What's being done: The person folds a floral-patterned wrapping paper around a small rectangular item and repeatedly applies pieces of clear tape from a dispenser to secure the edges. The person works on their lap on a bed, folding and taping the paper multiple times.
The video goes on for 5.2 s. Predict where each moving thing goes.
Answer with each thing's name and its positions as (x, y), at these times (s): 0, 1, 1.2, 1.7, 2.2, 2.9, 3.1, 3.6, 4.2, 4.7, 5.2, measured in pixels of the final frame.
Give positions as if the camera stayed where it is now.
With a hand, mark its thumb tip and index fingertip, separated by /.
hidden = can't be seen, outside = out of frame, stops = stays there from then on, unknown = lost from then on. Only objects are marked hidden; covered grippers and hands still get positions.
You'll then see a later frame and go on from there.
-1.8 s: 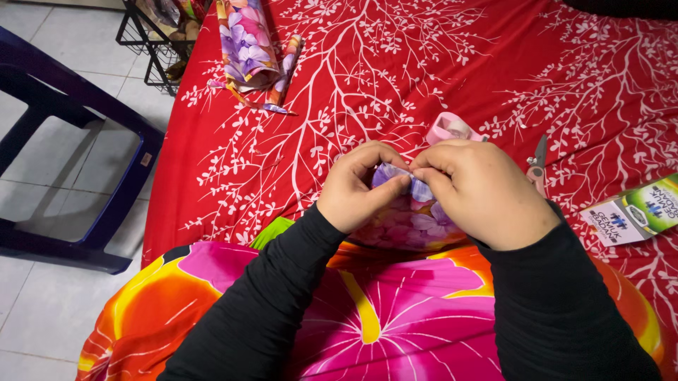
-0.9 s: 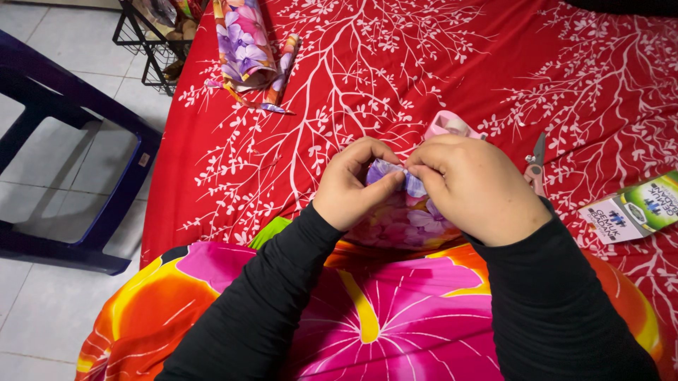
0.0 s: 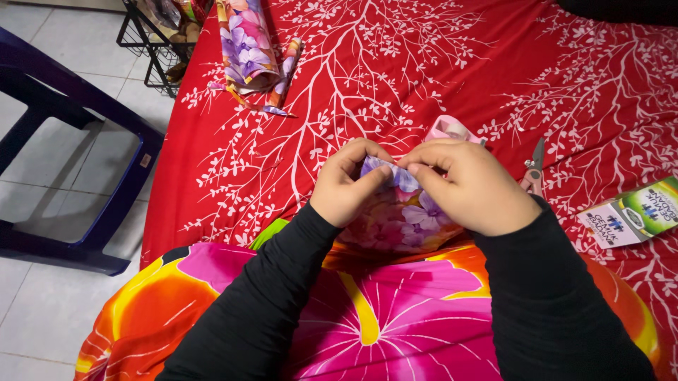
floral wrapped package: (398, 215) (394, 212) (395, 213) (385, 206) (393, 216) stops
pink tape dispenser: (451, 131) (451, 131) (451, 131) (451, 131) (465, 146) (468, 153) (467, 153) (466, 155) (474, 150) (453, 133) (453, 133)
left hand: (387, 172)/(387, 165) (383, 167)/(380, 161) (379, 167)/(376, 161) (342, 151)/(333, 138) (464, 143)/(473, 108) (459, 154)/(462, 134) (458, 155)/(463, 133) (456, 154)/(461, 135) (467, 140)/(478, 104) (417, 153)/(429, 141) (357, 161)/(352, 159)
right hand: (411, 169)/(399, 164) (394, 175)/(389, 162) (416, 174)/(415, 164) (490, 143)/(491, 139) (479, 143)/(479, 142) (492, 153)/(489, 159) (491, 154)/(492, 162) (479, 161)/(483, 165) (495, 125)/(490, 126) (435, 141)/(420, 138) (387, 168)/(383, 142)

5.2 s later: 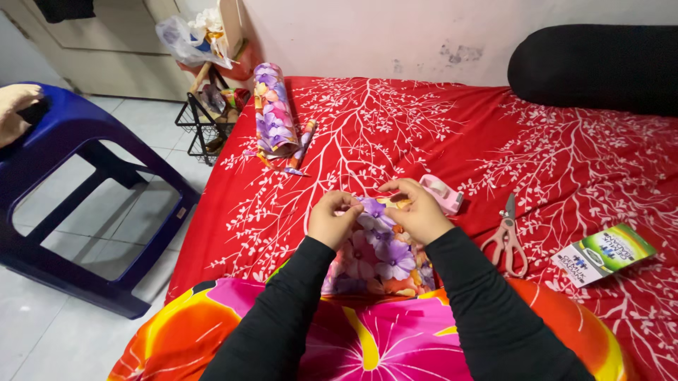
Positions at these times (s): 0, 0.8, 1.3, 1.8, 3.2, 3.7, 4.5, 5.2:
floral wrapped package: (377, 250) (379, 252) (390, 248) (391, 253) (387, 254) (384, 254) (378, 253) (384, 248)
left hand: (361, 206)/(357, 206) (337, 202)/(319, 196) (368, 208)/(366, 201) (376, 213)/(374, 205) (376, 213)/(379, 206) (373, 209)/(374, 203) (363, 207)/(363, 200) (352, 206)/(338, 187)
right hand: (385, 212)/(381, 191) (386, 193)/(386, 193) (399, 177)/(396, 178) (391, 201)/(392, 199) (388, 207)/(386, 202) (380, 208)/(381, 204) (387, 239)/(371, 219) (447, 190)/(438, 190)

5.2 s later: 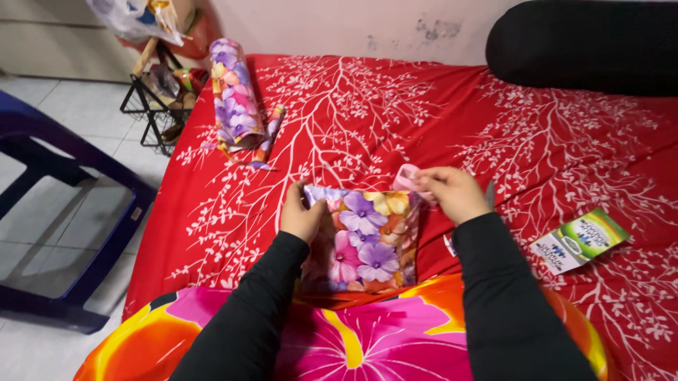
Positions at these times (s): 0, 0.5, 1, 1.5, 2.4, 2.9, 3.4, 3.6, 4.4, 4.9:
floral wrapped package: (360, 239) (371, 252) (371, 252) (371, 252) (371, 252) (371, 252) (371, 252) (371, 252) (371, 252) (358, 247)
pink tape dispenser: (413, 182) (433, 180) (443, 180) (438, 185) (437, 188) (436, 187) (420, 175) stops
left hand: (324, 200)/(307, 180) (403, 196)/(400, 173) (422, 188)/(420, 161) (427, 189)/(419, 168) (416, 190)/(416, 171) (419, 187)/(415, 162) (391, 185)/(389, 185) (377, 193)/(376, 192) (356, 202)/(362, 203) (316, 197)/(297, 197)
right hand: (422, 179)/(414, 178) (432, 172)/(422, 167) (439, 180)/(439, 185) (437, 186)/(438, 191) (444, 197)/(442, 198) (454, 181)/(451, 181) (418, 188)/(404, 181) (401, 195)/(385, 188) (378, 207)/(371, 198) (376, 195)/(379, 193)

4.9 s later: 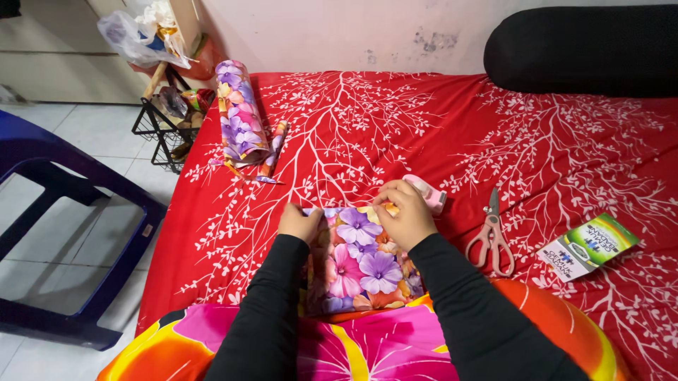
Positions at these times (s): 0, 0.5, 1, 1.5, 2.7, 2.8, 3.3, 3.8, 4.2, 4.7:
floral wrapped package: (362, 258) (379, 254) (389, 262) (387, 261) (395, 267) (395, 267) (393, 265) (389, 264) (386, 264) (382, 265)
left hand: (319, 210)/(300, 211) (361, 217)/(356, 213) (377, 232)/(379, 223) (372, 225)/(371, 218) (379, 241)/(375, 228) (379, 241)/(375, 227) (374, 234)/(377, 225) (374, 228)/(375, 221) stops
right hand: (376, 208)/(379, 206) (393, 194)/(394, 191) (397, 216)/(395, 217) (390, 214)/(389, 214) (403, 218)/(400, 221) (397, 222)/(397, 224) (396, 215)/(396, 216) (400, 219)/(399, 213) (397, 222)/(393, 215) (398, 224)/(391, 221)

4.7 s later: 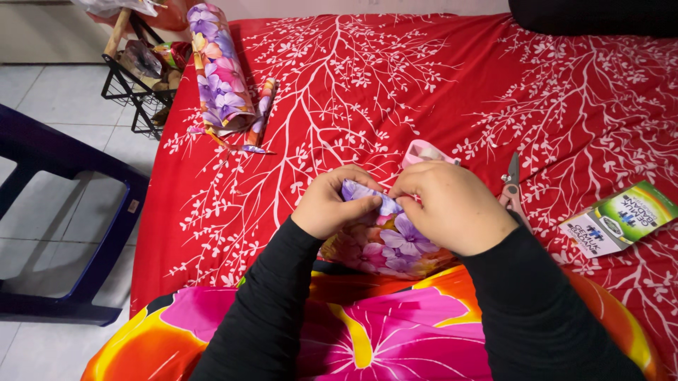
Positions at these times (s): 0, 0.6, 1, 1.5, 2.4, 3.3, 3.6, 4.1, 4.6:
floral wrapped package: (386, 239) (380, 236) (379, 236) (375, 237) (368, 215) (364, 224) (366, 233) (376, 244) (376, 244)
pink tape dispenser: (427, 155) (427, 155) (427, 155) (427, 155) (427, 155) (427, 155) (427, 155) (464, 167) (465, 168)
left hand: (375, 201)/(377, 192) (367, 190)/(367, 182) (364, 188)/(365, 181) (350, 188)/(353, 186) (306, 178)/(313, 176) (307, 184)/(296, 182) (334, 176)/(306, 152) (438, 163)/(441, 154) (438, 175)/(440, 148)
right hand: (405, 202)/(396, 198) (385, 187)/(384, 188) (381, 189)/(382, 190) (392, 185)/(391, 172) (415, 218)/(410, 200) (400, 221)/(414, 208) (459, 159)/(461, 156) (453, 161)/(455, 161) (453, 164)/(451, 168)

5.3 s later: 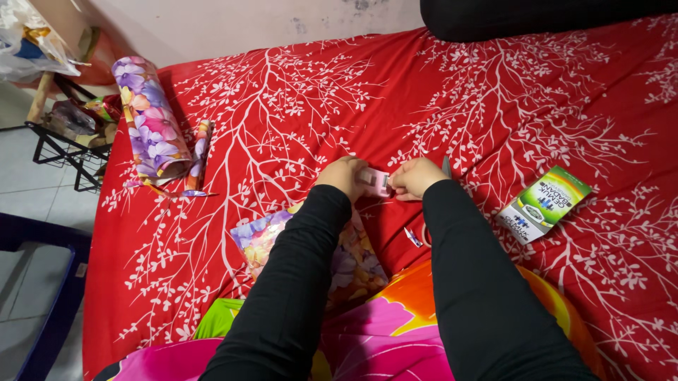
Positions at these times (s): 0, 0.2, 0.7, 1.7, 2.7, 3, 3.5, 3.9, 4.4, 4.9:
floral wrapped package: (335, 262) (335, 262) (335, 262) (335, 262) (320, 256) (324, 256) (329, 255) stops
pink tape dispenser: (372, 182) (372, 182) (371, 184) (317, 190) stops
left hand: (368, 192)/(366, 164) (368, 193)/(366, 165) (365, 193)/(362, 167) (280, 212)/(283, 213) (259, 211)/(244, 210) (268, 225)/(259, 231) (278, 232)/(278, 223) (287, 234)/(284, 224) (293, 232)/(288, 223) (293, 235)/(287, 220)
right hand: (392, 182)/(391, 183) (393, 185)/(391, 185) (396, 179)/(395, 181) (298, 219)/(285, 210) (293, 211)/(293, 207) (301, 203)/(302, 198) (303, 214)/(305, 216) (303, 218)/(302, 213) (301, 221)/(301, 216) (304, 221)/(303, 219)

